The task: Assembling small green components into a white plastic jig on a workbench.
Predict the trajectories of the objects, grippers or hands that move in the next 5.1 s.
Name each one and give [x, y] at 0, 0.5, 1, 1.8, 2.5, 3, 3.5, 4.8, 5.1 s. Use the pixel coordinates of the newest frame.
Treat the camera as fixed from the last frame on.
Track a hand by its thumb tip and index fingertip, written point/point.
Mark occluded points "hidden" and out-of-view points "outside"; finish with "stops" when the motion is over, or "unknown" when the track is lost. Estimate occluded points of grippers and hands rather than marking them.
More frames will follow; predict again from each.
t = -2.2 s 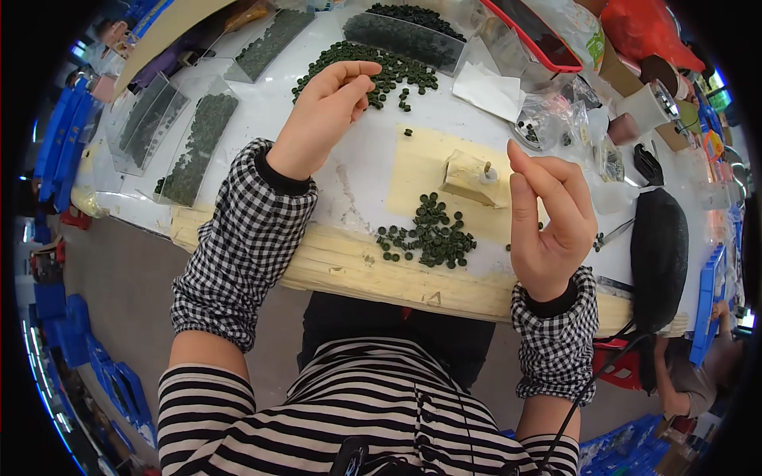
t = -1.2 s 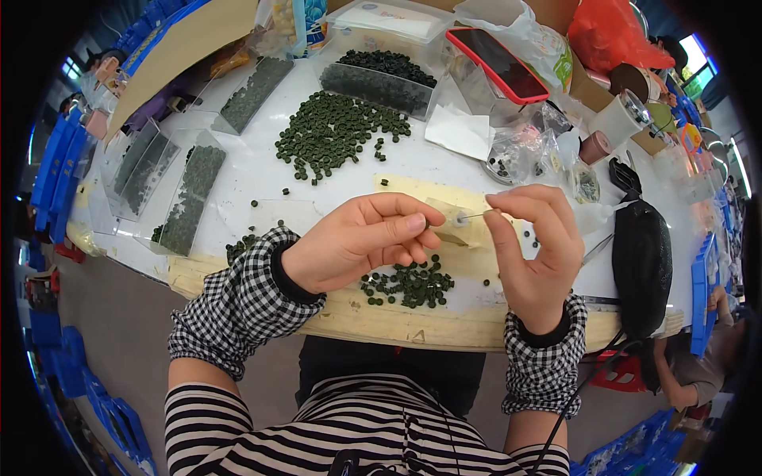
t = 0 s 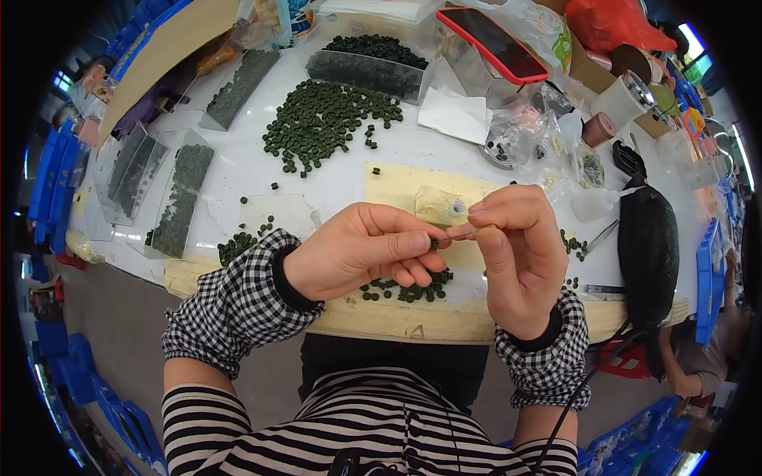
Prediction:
small dark green cap: [433, 243] [432, 241] [423, 212] [421, 214] stops
left hand: [417, 233]/[443, 236] [415, 233]/[439, 233] [414, 226]/[422, 201] [409, 230]/[412, 206] [407, 230]/[416, 207] [405, 229]/[416, 208] [401, 233]/[413, 217] [405, 230]/[418, 205] [400, 231]/[414, 213]
right hand: [478, 231]/[476, 216] [489, 220]/[488, 203] [468, 205]/[472, 192] [442, 241]/[429, 211] [439, 246]/[425, 217] stops

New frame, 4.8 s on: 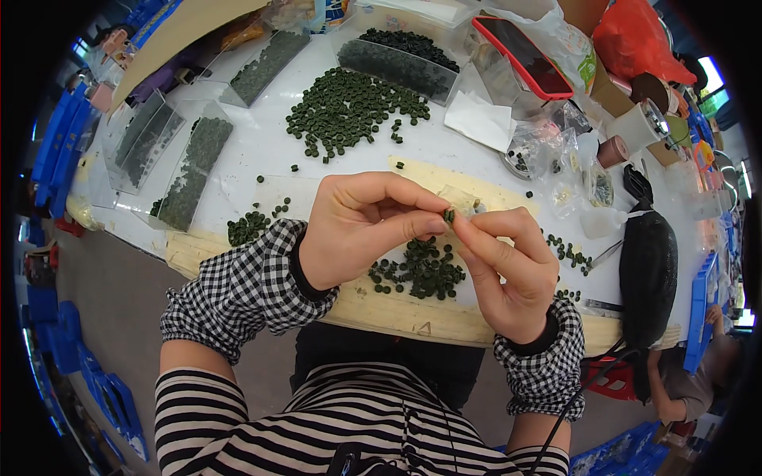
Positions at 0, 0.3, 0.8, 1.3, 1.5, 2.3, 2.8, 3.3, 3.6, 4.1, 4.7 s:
small dark green cap: [449, 215] [449, 217] [447, 218] [445, 216] [445, 215] [443, 225] [441, 232] [439, 235] [439, 234] [439, 229] hidden
right hand: [458, 249]/[455, 217] [459, 249]/[454, 218] [458, 252]/[449, 220] [461, 251]/[450, 220] [460, 249]/[451, 219] [456, 249]/[451, 218] [457, 251]/[453, 220] [454, 252]/[449, 221] [454, 252]/[449, 221] [456, 251]/[450, 220] [475, 237]/[473, 211]

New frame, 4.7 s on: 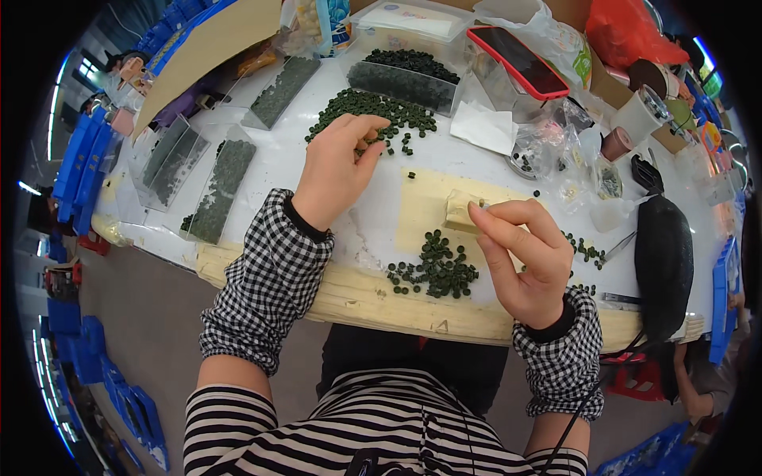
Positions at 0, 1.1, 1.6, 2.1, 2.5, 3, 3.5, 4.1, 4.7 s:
left hand: [384, 151]/[390, 132] [419, 340]/[432, 322] [449, 299]/[448, 282] [452, 302]/[451, 285] [450, 303]/[448, 285] [459, 316]/[457, 297] [453, 324]/[456, 303] [321, 230]/[318, 191] [297, 186]/[299, 173]
right hand: [481, 235]/[473, 209] [498, 216]/[494, 191] [505, 206]/[500, 179] unknown

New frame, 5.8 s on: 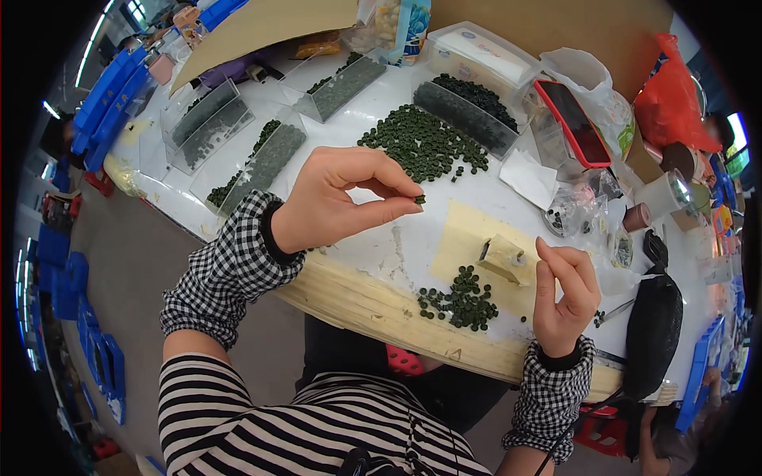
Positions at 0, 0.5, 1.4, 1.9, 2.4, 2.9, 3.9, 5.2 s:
thin metal needle: hidden hidden hidden hidden hidden hidden [524, 279] [527, 257]
small dark green cap: [329, 194] [329, 194] [329, 194] [337, 188] [382, 210] [399, 228] [491, 276] [488, 269]
left hand: [405, 208]/[412, 194] [410, 219]/[411, 208] [376, 145]/[376, 135] [335, 197]/[336, 186] [372, 212]/[383, 197] [388, 229]/[402, 218] [477, 276]/[492, 267] [473, 277]/[484, 253]
right hand: [541, 263]/[543, 241] [539, 264]/[541, 242] [537, 265]/[539, 243] [533, 267]/[533, 245] [535, 266]/[536, 244] [540, 265]/[541, 243] [540, 277]/[548, 265] [540, 257]/[547, 254]

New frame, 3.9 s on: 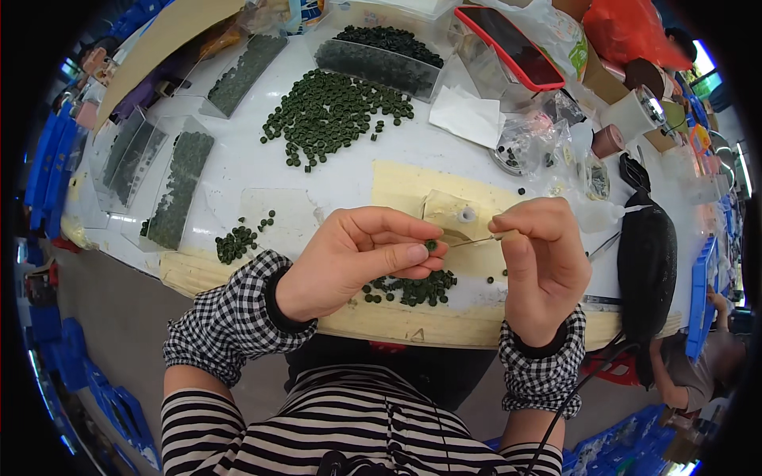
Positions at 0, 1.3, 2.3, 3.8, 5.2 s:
thin metal needle: [473, 242] [476, 211] hidden hidden hidden
small dark green cap: [431, 245] [426, 238] [420, 231] [425, 238] [415, 241]
left hand: [416, 247]/[435, 230] [412, 249]/[421, 216] [402, 247]/[411, 222] [406, 251]/[416, 230] [400, 255]/[405, 237]
right hand: [493, 236]/[500, 219] [492, 208]/[501, 203] [438, 260]/[426, 227] [443, 254]/[439, 233] [442, 254]/[458, 251]

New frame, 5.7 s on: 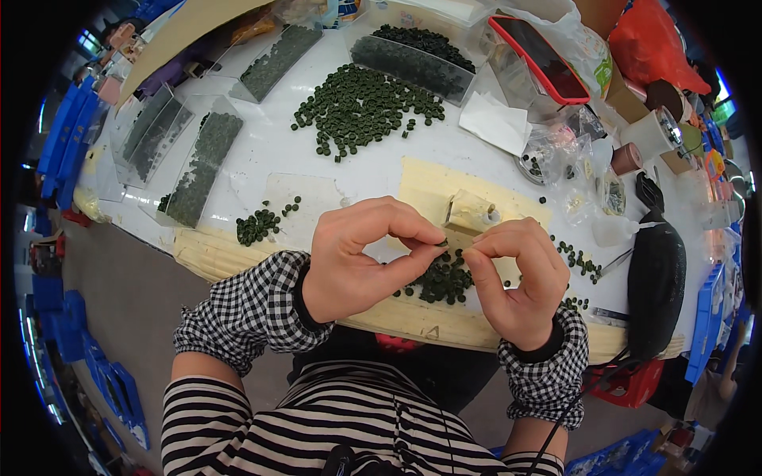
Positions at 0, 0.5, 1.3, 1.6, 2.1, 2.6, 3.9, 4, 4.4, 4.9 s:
small dark green cap: [443, 244] [442, 243] [376, 177] hidden hidden hidden hidden hidden hidden hidden
handful of dark green caps: hidden hidden [388, 274] [388, 274] hidden hidden [397, 219] [399, 223] [455, 213] [471, 211]
left hand: [422, 254]/[432, 238] [421, 256]/[431, 241] [372, 182]/[376, 165] [381, 216]/[386, 196] [380, 275]/[400, 251] [388, 268]/[404, 250] [401, 192]/[411, 197] [410, 197]/[418, 196] [462, 189]/[479, 193] [454, 204]/[475, 215]

